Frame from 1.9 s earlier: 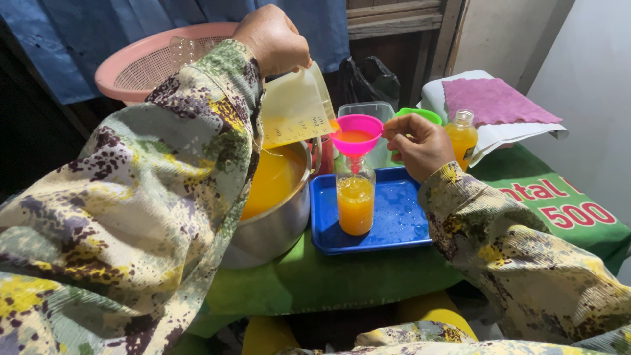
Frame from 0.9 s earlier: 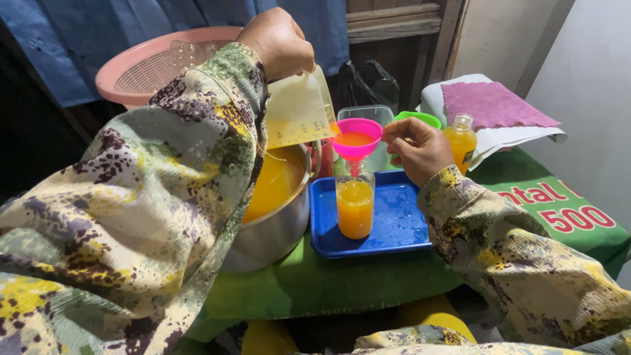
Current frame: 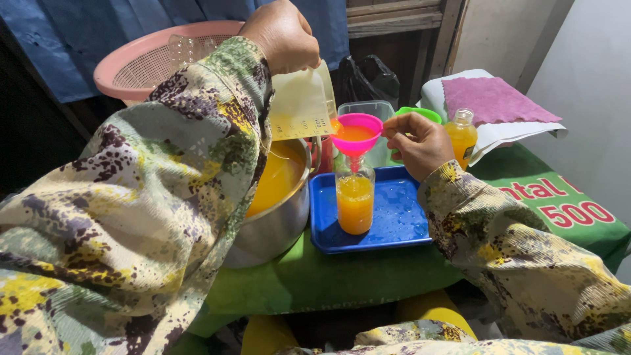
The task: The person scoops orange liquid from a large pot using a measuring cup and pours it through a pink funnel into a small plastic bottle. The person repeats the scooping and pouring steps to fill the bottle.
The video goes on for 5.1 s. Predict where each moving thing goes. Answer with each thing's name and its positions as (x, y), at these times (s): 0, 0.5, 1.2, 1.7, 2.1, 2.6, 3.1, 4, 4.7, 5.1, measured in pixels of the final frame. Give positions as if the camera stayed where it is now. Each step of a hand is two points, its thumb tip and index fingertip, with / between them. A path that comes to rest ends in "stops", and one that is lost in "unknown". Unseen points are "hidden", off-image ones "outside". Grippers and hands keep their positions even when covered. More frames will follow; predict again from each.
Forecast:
translucent measuring cup: (299, 103) (300, 103) (301, 102) (302, 102) (302, 104) (301, 105) (299, 108) (277, 134) stops
left hand: (308, 62)/(309, 51) (311, 63)/(310, 56) (313, 61)/(313, 53) (316, 61)/(316, 55) (312, 60)/(310, 59) (309, 58)/(305, 56) (304, 58)/(299, 58) (255, 89)/(254, 90) (256, 93)/(254, 97) (258, 93)/(256, 96)
right hand: (391, 135)/(385, 129) (390, 134)/(386, 128) (392, 135)/(386, 129) (391, 134)/(386, 129) (384, 141)/(384, 126) (376, 140)/(380, 133) (378, 139)/(381, 132) stops

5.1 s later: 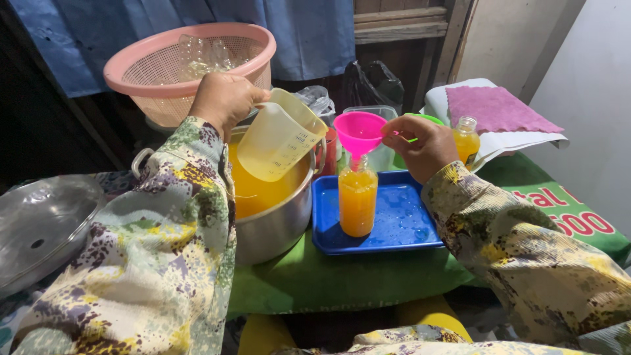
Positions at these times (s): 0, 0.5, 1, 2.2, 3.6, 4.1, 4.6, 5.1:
translucent measuring cup: (280, 135) (275, 136) (271, 141) (282, 146) (367, 183) (363, 198) (367, 193) (369, 193)
pink funnel: (359, 133) (360, 131) (362, 125) (280, 144) (366, 180) (364, 193) (367, 187) (368, 187)
small clear plastic juice bottle: (358, 198) (358, 198) (358, 198) (358, 198) (455, 174) (498, 172) (491, 167) (490, 165)
left hand: (268, 94)/(265, 96) (257, 96)/(256, 99) (251, 100)/(247, 108) (243, 119)/(240, 135) (342, 161)/(342, 173) (344, 185)/(346, 197) (350, 185)/(350, 196) (353, 188)/(354, 201)
right hand: (384, 139)/(385, 131) (385, 134)/(385, 127) (386, 127)/(386, 121) (357, 200)/(381, 159) (443, 167)/(487, 143) (484, 164)/(536, 151) (475, 159)/(525, 147) (474, 179)/(514, 161)

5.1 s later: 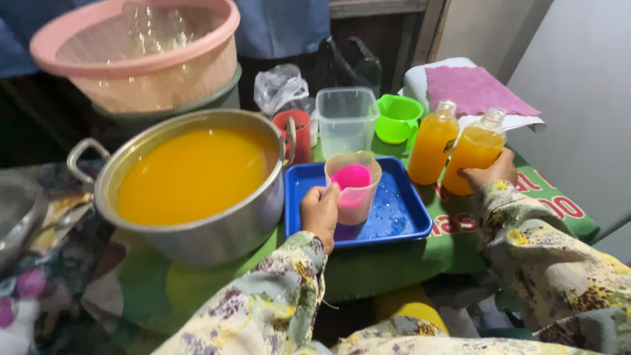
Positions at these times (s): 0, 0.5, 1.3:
right hand: (458, 169)/(498, 149) (458, 161)/(493, 147) (444, 115)/(454, 99)

